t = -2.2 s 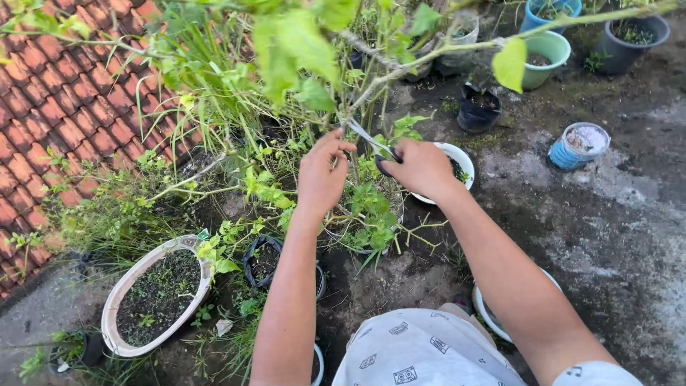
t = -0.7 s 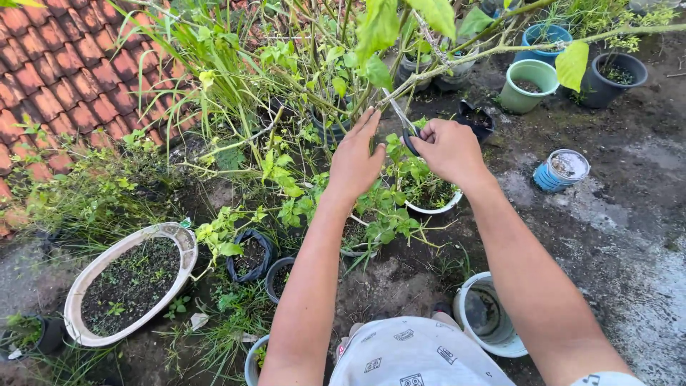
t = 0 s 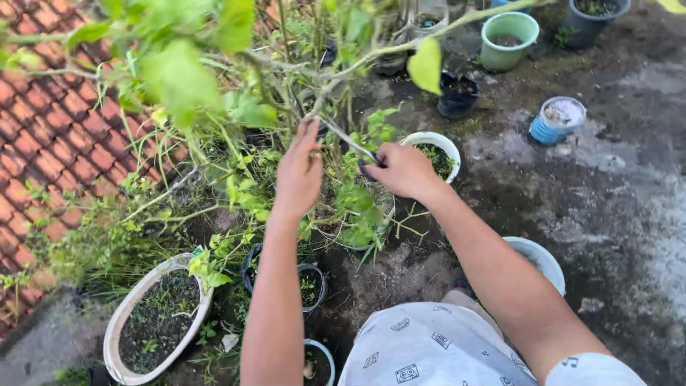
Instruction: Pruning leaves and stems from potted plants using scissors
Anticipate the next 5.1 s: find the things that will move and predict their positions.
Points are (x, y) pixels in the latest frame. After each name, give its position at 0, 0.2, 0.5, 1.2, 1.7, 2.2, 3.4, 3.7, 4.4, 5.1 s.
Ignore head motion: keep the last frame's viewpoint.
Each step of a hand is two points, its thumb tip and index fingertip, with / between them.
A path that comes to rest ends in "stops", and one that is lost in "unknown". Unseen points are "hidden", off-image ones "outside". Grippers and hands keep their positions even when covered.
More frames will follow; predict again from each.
black-handled metal scissors: (355, 148) (352, 157) (340, 156) (342, 154) (369, 163) (369, 137) (374, 123) (373, 130) (375, 144) (407, 161)
left hand: (318, 158)/(318, 121) (303, 157)/(313, 119) (305, 159)/(315, 123) (300, 160)/(311, 134) (301, 149)/(301, 142) (328, 162)/(307, 140) (348, 165)/(325, 139) (347, 163)/(327, 139) (340, 164)/(323, 142) (365, 146)/(370, 126)
right hand: (366, 169)/(379, 169) (359, 172)/(372, 175) (350, 168)/(364, 174) (352, 167)/(354, 177) (381, 176)/(382, 181) (379, 147)/(384, 156) (386, 131)/(393, 139) (381, 143)/(391, 148) (383, 154)/(386, 165) (406, 177)/(410, 187)

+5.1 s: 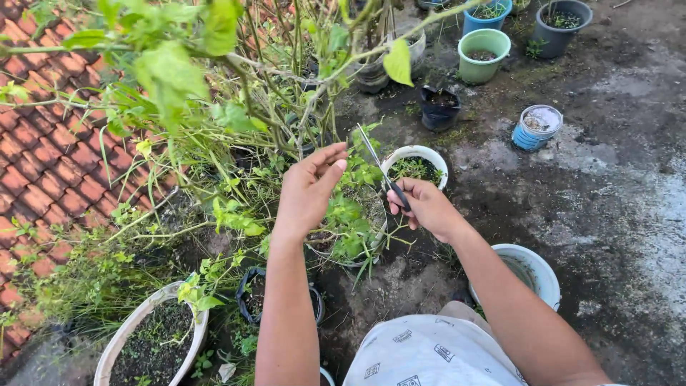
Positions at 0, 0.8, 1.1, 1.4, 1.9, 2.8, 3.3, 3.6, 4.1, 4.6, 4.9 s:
black-handled metal scissors: (387, 177) (421, 163) (407, 164) (394, 174) (408, 176) (387, 122) (355, 78) (344, 65) (340, 62) (338, 60) (359, 86)
left hand: (343, 165)/(347, 146) (333, 117)/(328, 113) (326, 125)/(327, 126) (332, 141)/(330, 137) (329, 143)/(329, 142) (363, 144)/(364, 155) (354, 154)/(350, 160) (331, 167)/(336, 161) (325, 190)/(332, 185) (346, 191)/(346, 189) (371, 155)/(374, 150)
right hand: (387, 193)/(392, 202) (432, 182)/(439, 188) (418, 181)/(423, 186) (400, 189)/(406, 196) (413, 193)/(418, 199) (403, 135)/(403, 136) (385, 86)/(394, 85) (369, 71)/(390, 76) (369, 68)/(384, 67) (360, 69)/(390, 76) (388, 97)/(384, 99)

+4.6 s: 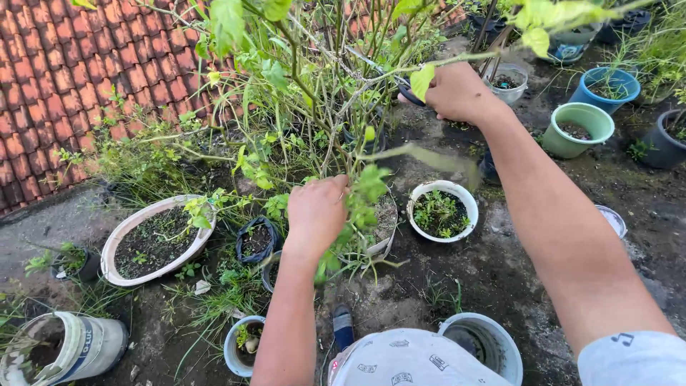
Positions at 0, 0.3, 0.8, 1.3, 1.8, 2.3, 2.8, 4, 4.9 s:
black-handled metal scissors: (392, 78) (402, 108) (427, 205) (423, 191) (412, 185) (409, 183) (405, 186) (402, 184) (401, 174)
left hand: (343, 192)/(343, 190) (375, 172)/(382, 169) (381, 160)/(385, 132) (372, 141)/(361, 113) (391, 132)/(390, 135) (385, 141)/(395, 138) (387, 142)/(394, 147) (387, 138)/(398, 144) (386, 135)/(391, 146)
right hand: (409, 94)/(432, 112) (423, 130)/(419, 130) (426, 222)/(426, 218) (426, 211)/(426, 207) (413, 208)/(420, 200) (412, 204)/(415, 201) (405, 204)/(410, 203) (394, 197)/(406, 209) (395, 192)/(409, 203)

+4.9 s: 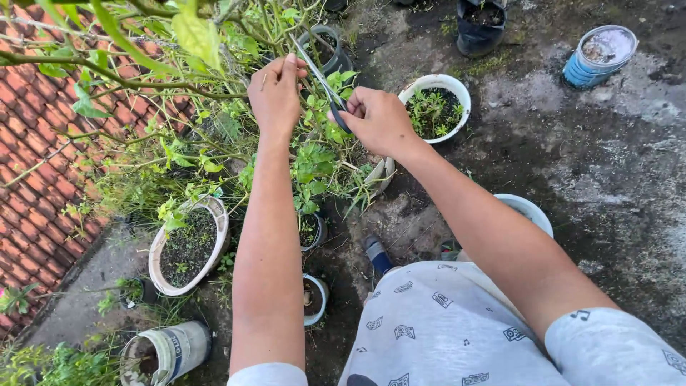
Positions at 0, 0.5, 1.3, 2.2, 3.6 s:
black-handled metal scissors: (328, 92) (345, 94) (389, 122) (401, 135) (338, 255)
left hand: (292, 55)/(306, 65) (292, 72)/(291, 55) (296, 110)/(300, 92) (349, 191)/(331, 182) (217, 322)/(227, 296)
right hand: (331, 114)/(351, 119) (356, 114)/(359, 123) (403, 143)/(400, 152) (421, 135)/(406, 163) (349, 266)/(342, 281)

